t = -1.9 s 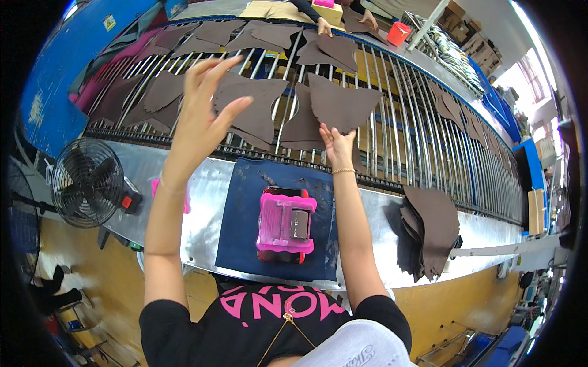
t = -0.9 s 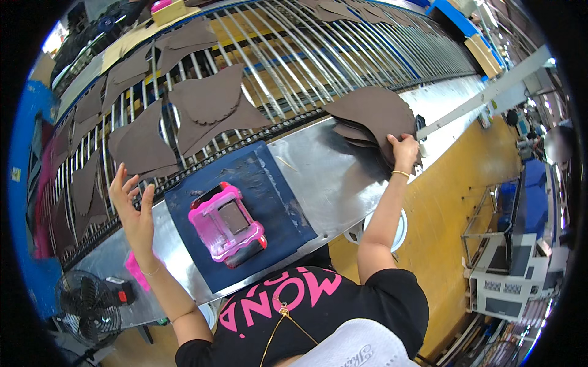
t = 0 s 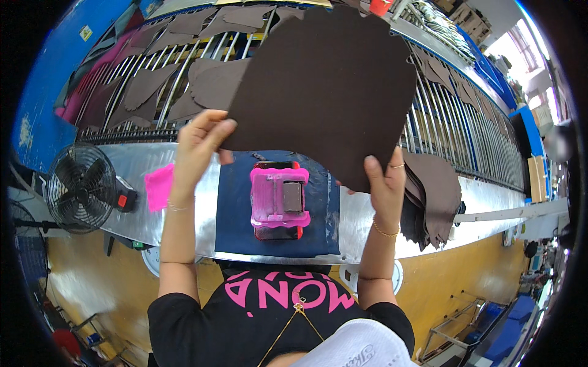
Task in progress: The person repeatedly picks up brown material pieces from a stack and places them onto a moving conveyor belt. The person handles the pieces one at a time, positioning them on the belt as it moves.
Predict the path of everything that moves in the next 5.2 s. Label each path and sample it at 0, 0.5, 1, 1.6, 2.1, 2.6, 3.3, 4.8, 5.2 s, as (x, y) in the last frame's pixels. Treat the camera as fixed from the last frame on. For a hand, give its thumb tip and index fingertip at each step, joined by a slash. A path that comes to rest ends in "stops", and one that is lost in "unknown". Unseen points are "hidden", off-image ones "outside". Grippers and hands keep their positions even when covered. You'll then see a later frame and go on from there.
brown scalloped material piece: (322, 96) (250, 113) (359, 177) (421, 158) (313, 78) (307, 94) (295, 93) stops
brown scalloped material piece: (435, 188) (435, 188) (435, 188) (435, 188) (435, 188) (435, 188) (439, 184) (310, 162) (402, 197)
left hand: (228, 125)/(226, 113) (148, 151)/(149, 145) (261, 182)/(261, 175) (399, 125)/(389, 113) (294, 91)/(288, 77) (289, 90)/(272, 89) (271, 102)/(262, 87) (214, 182)/(212, 181) (311, 203)/(307, 196)
right hand: (368, 158)/(376, 138) (289, 185)/(299, 184) (364, 212)/(366, 204) (445, 206)/(447, 208) (438, 212)/(450, 223) (438, 214)/(449, 224) (434, 208)/(444, 219) (341, 204)/(340, 195) (423, 218)/(424, 212)

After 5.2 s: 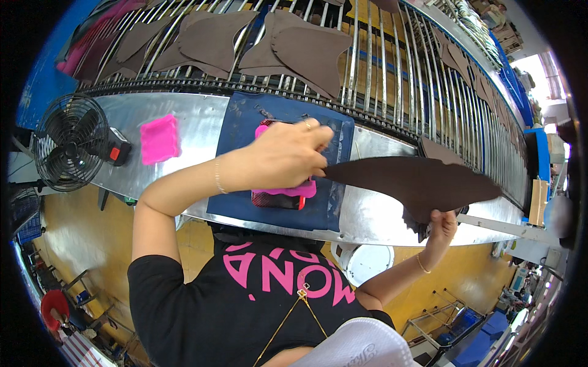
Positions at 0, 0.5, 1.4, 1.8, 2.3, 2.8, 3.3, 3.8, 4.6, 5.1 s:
brown scalloped material piece: (418, 183) (403, 82) (376, 86) (376, 86) (376, 86) (376, 86) (376, 86) (376, 86) (376, 86) hidden
brown scalloped material piece: (454, 187) (454, 187) (454, 187) (451, 181) (429, 91) (268, 74) (298, 96) (376, 168) (384, 67) (353, 66)
left hand: (319, 172)/(317, 163) (271, 117)/(276, 81) (230, 92)/(220, 55) (221, 99)/(210, 63) (261, 84)/(253, 51) (141, 103)/(144, 97) (186, 117)/(188, 117) (274, 146)/(274, 139) (230, 82)/(232, 60) (209, 91)/(207, 70)
right hand: (431, 210)/(433, 204) (432, 117)/(437, 113) (433, 202)/(446, 215) (435, 202)/(446, 215) (435, 155)/(443, 153) (305, 157)/(303, 145) (345, 175)/(340, 166) (385, 198)/(388, 191) (372, 96)/(382, 95) (375, 99)/(373, 105)

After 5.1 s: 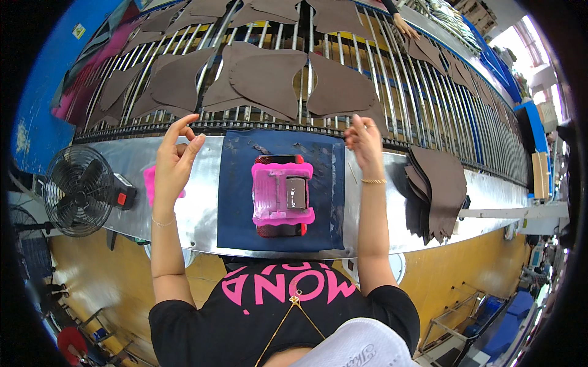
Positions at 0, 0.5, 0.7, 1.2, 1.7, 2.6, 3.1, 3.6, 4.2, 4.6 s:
brown scalloped material piece: (442, 185) (442, 185) (447, 177) (444, 177) (301, 88) (365, 183) (421, 161) (373, 129) (384, 107) (399, 87)
left hand: (202, 139)/(196, 118) (225, 137)/(221, 113) (225, 139)/(221, 114) (236, 147)/(232, 121) (200, 132)/(202, 125) (273, 178)/(270, 172) (353, 160)/(335, 156) (302, 96)/(308, 105) (316, 78)/(314, 68) (380, 33)/(383, 27)
right hand: (358, 116)/(357, 122) (440, 201)/(454, 213) (443, 202)/(459, 214) (454, 191)/(462, 193) (341, 162)/(353, 144) (381, 206)/(384, 198) (447, 218)/(450, 200) (435, 182)/(427, 152) (414, 174)/(424, 151) (427, 136)/(442, 127)

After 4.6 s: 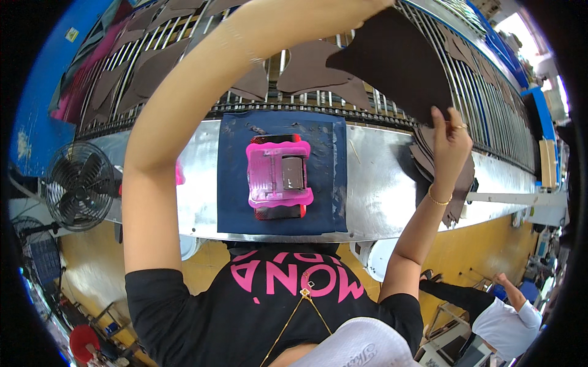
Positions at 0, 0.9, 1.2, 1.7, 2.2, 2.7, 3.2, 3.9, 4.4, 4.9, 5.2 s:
brown scalloped material piece: (400, 62) (310, 52) (310, 52) (310, 52) (310, 52) (310, 52) (310, 52) (310, 52) hidden hidden hidden
brown scalloped material piece: (454, 165) (454, 165) (454, 165) (454, 159) (360, 67) (227, 94) (324, 151) (426, 123) (316, 49) (298, 64) (298, 64)
brown scalloped material piece: hidden hidden hidden hidden (447, 166) (447, 166) (447, 166) (447, 166) (447, 166) (449, 160) (441, 105)
left hand: (371, 2)/outside (184, 82)/(159, 52) (188, 100)/(168, 74) (209, 104)/(188, 73) (245, 110)/(230, 74) (138, 147)/(138, 136) (239, 156)/(239, 153) (416, 89)/(410, 63) (289, 56)/(289, 49) (286, 58)/(269, 52) (292, 64)/(287, 41)
right hand: (432, 113)/(447, 104) (381, 83)/(384, 89) (453, 181)/(461, 191) (450, 189)/(463, 198) (405, 145)/(415, 128) (291, 162)/(292, 152) (366, 181)/(366, 173) (467, 179)/(468, 173) (443, 183)/(459, 193) (453, 191)/(469, 195) (472, 165)/(481, 162)

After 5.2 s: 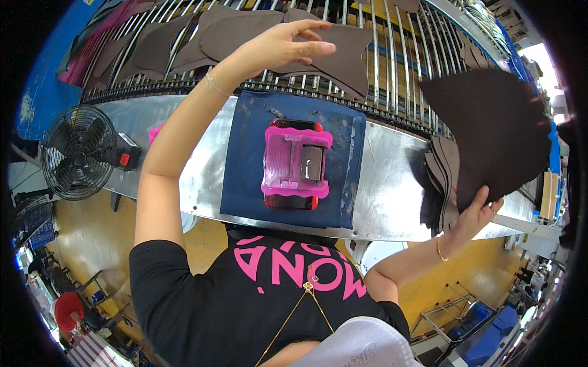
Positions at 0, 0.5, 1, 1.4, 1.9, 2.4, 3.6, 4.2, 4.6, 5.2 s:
brown scalloped material piece: (492, 133) (296, 69) (359, 147) (431, 193) (421, 73) (394, 68) stops
brown scalloped material piece: hidden (462, 180) (462, 180) (462, 180) (462, 180) (462, 180) (379, 67) (274, 87) (379, 170) (442, 76)
left hand: (326, 51)/(322, 26) (163, 94)/(164, 91) (256, 137)/(254, 134) (341, 162)/(342, 148) (283, 99)/(292, 73) (249, 104)/(253, 74) (265, 80)/(271, 63) (172, 133)/(167, 135) (279, 158)/(279, 150) (279, 109)/(284, 74)
right hand: (485, 185)/(493, 183) (318, 150)/(320, 144) (381, 180)/(382, 175) (444, 215)/(443, 220) (401, 106)/(408, 97) (410, 112)/(404, 116) (427, 150)/(427, 131) (326, 159)/(328, 151) (388, 190)/(389, 183) (465, 128)/(467, 120)

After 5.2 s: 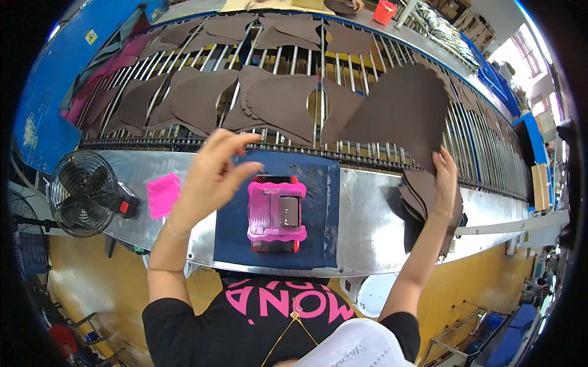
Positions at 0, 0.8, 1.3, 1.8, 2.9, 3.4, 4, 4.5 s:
brown scalloped material piece: (404, 112) (345, 120) stops
brown scalloped material piece: (440, 205) (440, 205) (437, 198) (391, 120) (294, 197) (391, 238) (388, 136) (341, 93)
left hand: (255, 168)/(257, 139) (187, 175)/(184, 152) (210, 161)/(214, 147) (232, 155)/(231, 125) (220, 194)/(220, 191) (328, 204)/(326, 199) (406, 71)/(414, 67) (198, 94)/(197, 65)
right hand: (435, 154)/(436, 146) (420, 163)/(429, 162) (433, 224)/(447, 230) (412, 178)/(416, 164) (346, 212)/(344, 207) (414, 259)/(416, 253) (407, 167)/(407, 169) (339, 116)/(343, 110)

